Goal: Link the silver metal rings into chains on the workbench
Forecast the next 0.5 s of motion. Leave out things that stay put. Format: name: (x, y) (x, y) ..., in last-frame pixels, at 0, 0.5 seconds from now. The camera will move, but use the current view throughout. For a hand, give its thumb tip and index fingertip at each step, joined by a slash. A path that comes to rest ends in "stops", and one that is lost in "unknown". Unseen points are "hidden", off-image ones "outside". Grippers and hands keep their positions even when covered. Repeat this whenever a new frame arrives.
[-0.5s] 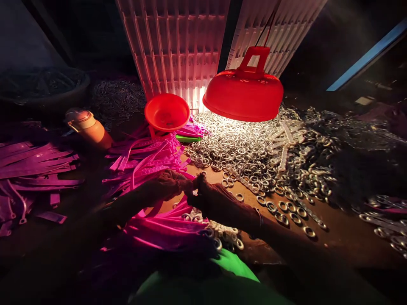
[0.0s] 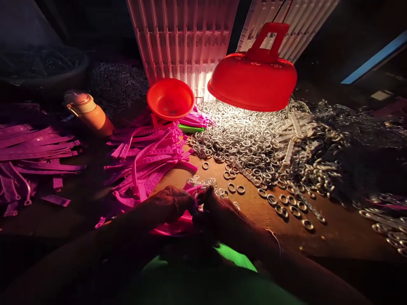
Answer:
left hand: (197, 197)/(192, 215) (199, 194)/(197, 205)
right hand: (198, 219)/(197, 205) (197, 191)/(198, 195)

